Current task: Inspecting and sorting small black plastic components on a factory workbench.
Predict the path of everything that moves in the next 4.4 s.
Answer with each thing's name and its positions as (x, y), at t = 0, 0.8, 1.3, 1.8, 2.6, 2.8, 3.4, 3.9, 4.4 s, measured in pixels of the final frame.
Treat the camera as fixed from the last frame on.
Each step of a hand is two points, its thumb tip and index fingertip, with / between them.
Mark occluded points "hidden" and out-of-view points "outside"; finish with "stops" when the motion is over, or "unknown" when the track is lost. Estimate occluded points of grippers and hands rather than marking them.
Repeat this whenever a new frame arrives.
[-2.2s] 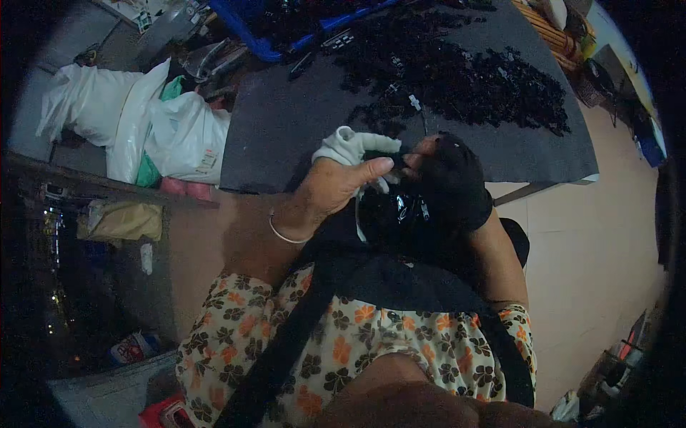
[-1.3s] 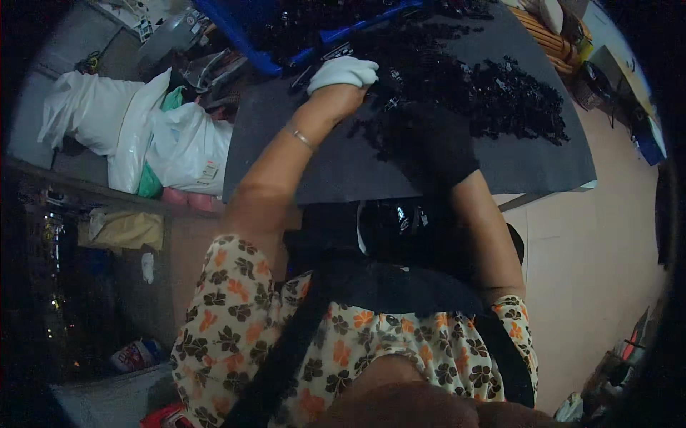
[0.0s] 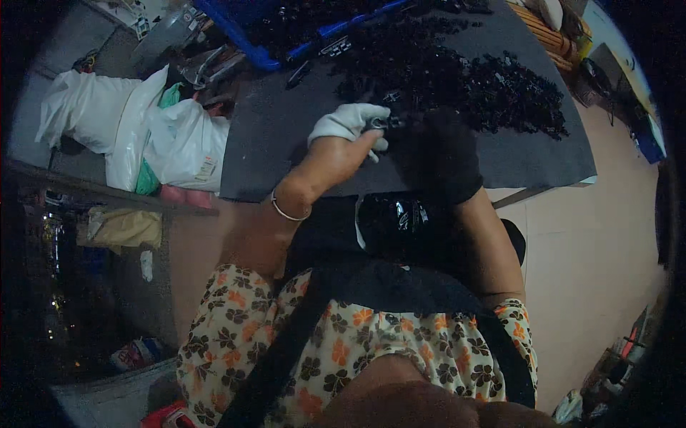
black plastic clip: (386, 123) (384, 135) (387, 176) hidden hidden hidden hidden hidden hidden
black plastic clip: hidden hidden hidden hidden (351, 90) (363, 94) (389, 122) (383, 140) (385, 145)
left hand: (380, 130)/(386, 112) (385, 141)/(391, 120) (377, 184)/(380, 166) (373, 92)/(369, 71) (339, 93)/(343, 83) (348, 98)/(353, 87) (375, 126)/(378, 110) (382, 151)/(387, 124) (380, 150)/(384, 133)
right hand: (404, 145)/(407, 128) (406, 156)/(407, 139) (390, 186)/(393, 170) (399, 148)/(396, 129) (409, 135)/(411, 123) (407, 147)/(407, 136) (408, 151)/(405, 134) (411, 150)/(407, 129) (404, 159)/(398, 140)

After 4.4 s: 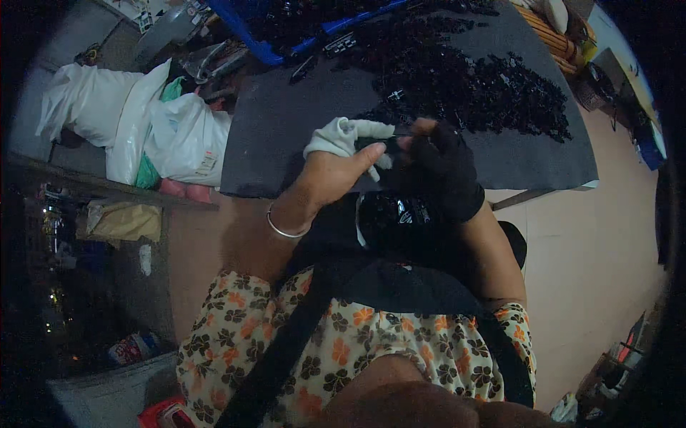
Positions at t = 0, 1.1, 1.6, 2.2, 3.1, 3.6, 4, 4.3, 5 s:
black plastic clip: (388, 142) (404, 172) hidden hidden hidden hidden hidden hidden hidden
black plastic clip: (304, 68) (304, 68) (313, 70) (376, 125) (374, 152) (362, 181) (363, 177) (378, 162) (370, 224)
left hand: (383, 147)/(387, 131) (391, 175)/(402, 161) (313, 73)/(312, 64) (370, 136)/(372, 117) (379, 160)/(376, 138) (364, 190)/(368, 162) (364, 190)/(362, 162) (365, 187)/(365, 162) (360, 252)/(367, 234)
right hand: (406, 157)/(401, 138) (409, 176)/(412, 154) (412, 135)/(413, 114) (414, 146)/(414, 133) (404, 165)/(398, 145) (393, 190)/(391, 170) (392, 186)/(391, 174) (396, 171)/(394, 178) (381, 245)/(378, 232)

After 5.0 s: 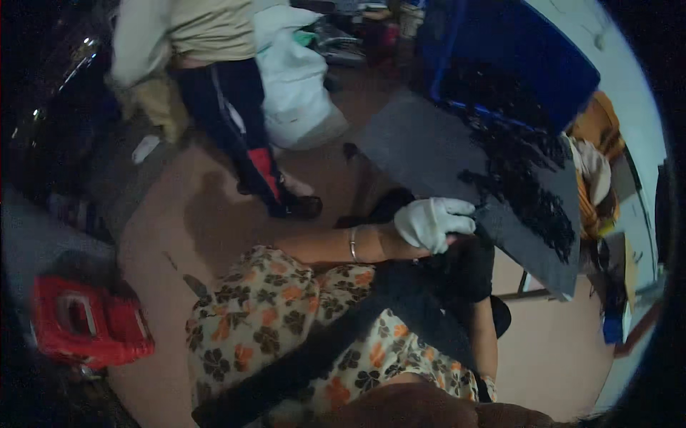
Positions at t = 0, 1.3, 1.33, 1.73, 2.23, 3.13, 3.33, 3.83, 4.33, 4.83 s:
black plastic clip: hidden hidden hidden hidden hidden (488, 162) (489, 155) (490, 161) (491, 157) (506, 157)
left hand: (453, 238)/(469, 226) (454, 230)/(463, 224) (454, 230)/(463, 225) (464, 184)/(473, 175) (482, 158)/(480, 156) (481, 151)/(489, 155) (481, 147)/(489, 148) (487, 152)/(493, 157) (487, 155)/(493, 150) (494, 174)/(512, 165)
right hand: (445, 251)/(450, 240) (462, 236)/(465, 231) (462, 236)/(466, 231) (465, 252)/(470, 242) (489, 193)/(492, 187) (485, 180)/(496, 170) (484, 177)/(491, 176) (488, 178)/(497, 169) (500, 174)/(503, 174) (498, 173)/(500, 172)

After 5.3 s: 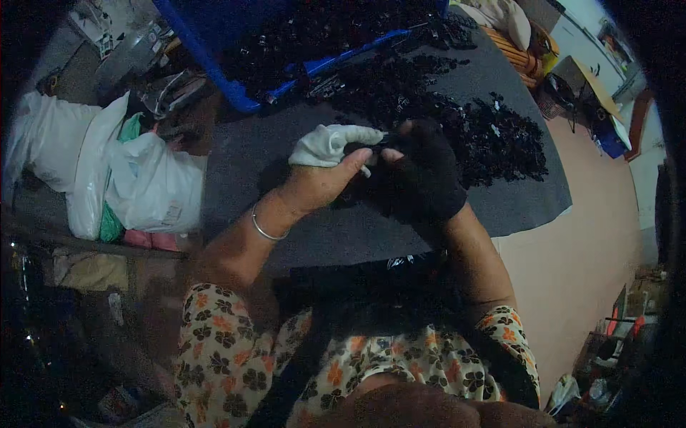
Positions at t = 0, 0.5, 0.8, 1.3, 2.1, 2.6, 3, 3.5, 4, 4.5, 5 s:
black plastic clip: hidden hidden (339, 100) (352, 125) (372, 144) (379, 167) (386, 169) (411, 199) hidden hidden hidden
black plastic clip: hidden hidden hidden hidden hidden hidden hidden hidden (353, 132) (362, 131) (376, 157)
left hand: (371, 151)/(376, 139) (350, 129)/(350, 106) (331, 88)/(327, 76) (340, 132)/(346, 120) (361, 152)/(372, 129) (376, 173)/(393, 153) (377, 173)/(385, 159) (372, 166)/(374, 146) (342, 135)/(351, 119) (345, 131)/(355, 119) (371, 159)/(380, 139)
right hand: (387, 158)/(390, 144) (402, 192)/(404, 166) (421, 260)/(424, 236) (388, 189)/(388, 175) (409, 185)/(408, 178) (395, 194)/(399, 171) (398, 191)/(395, 176) (408, 217)/(421, 205) (409, 255)/(412, 237) (394, 214)/(395, 192) (404, 188)/(401, 175)

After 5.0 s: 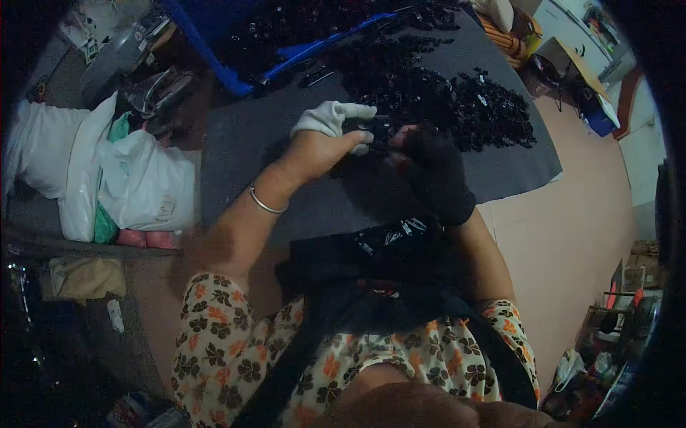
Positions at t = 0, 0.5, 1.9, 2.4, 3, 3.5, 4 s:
black plastic clip: (369, 128) (384, 138) (403, 175) hidden hidden hidden hidden
black plastic clip: (316, 76) (316, 76) (316, 76) (325, 81) (352, 118) (366, 129) (368, 122)
left hand: (365, 132)/(372, 112) (367, 144)/(382, 124) (368, 144)/(373, 123) (315, 93)/(317, 84) (345, 124)/(352, 107) (355, 136)/(362, 116) (358, 132)/(362, 113)
right hand: (398, 156)/(395, 143) (389, 163)/(388, 154) (405, 192)/(407, 172) (373, 164)/(369, 140) (392, 164)/(392, 157) (391, 150)/(391, 143) (389, 160)/(391, 148)

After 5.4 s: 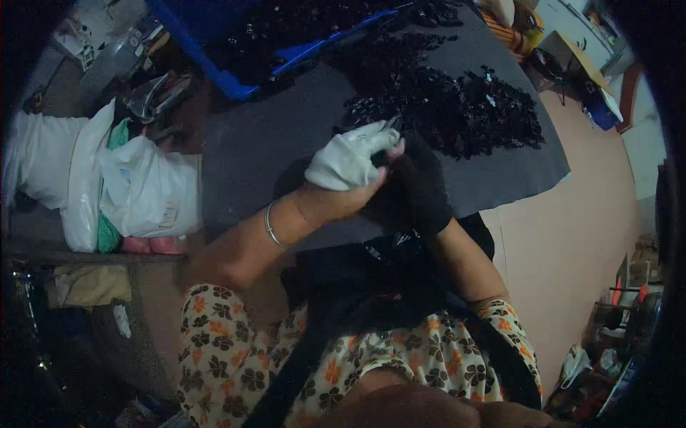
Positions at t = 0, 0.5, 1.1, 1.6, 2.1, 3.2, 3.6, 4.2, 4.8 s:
black plastic clip: (390, 134) (399, 178) hidden hidden hidden hidden hidden hidden hidden
black plastic clip: hidden hidden (357, 86) (333, 105) (386, 165) (397, 201) (402, 208) (401, 210) (411, 214)
left hand: (379, 158)/(394, 138) (390, 180)/(404, 165) (350, 86)/(361, 76) (327, 112)/(324, 93) (371, 160)/(387, 149) (396, 203)/(400, 186) (393, 210)/(400, 191) (394, 220)/(399, 200) (396, 209)/(399, 182)
right hand: (393, 150)/(390, 156) (403, 183)/(405, 166) (448, 145)/(446, 127) (422, 143)/(418, 133) (446, 156)/(443, 140) (414, 223)/(407, 205) (415, 223)/(412, 216) (407, 217)/(403, 191) (418, 221)/(410, 206)

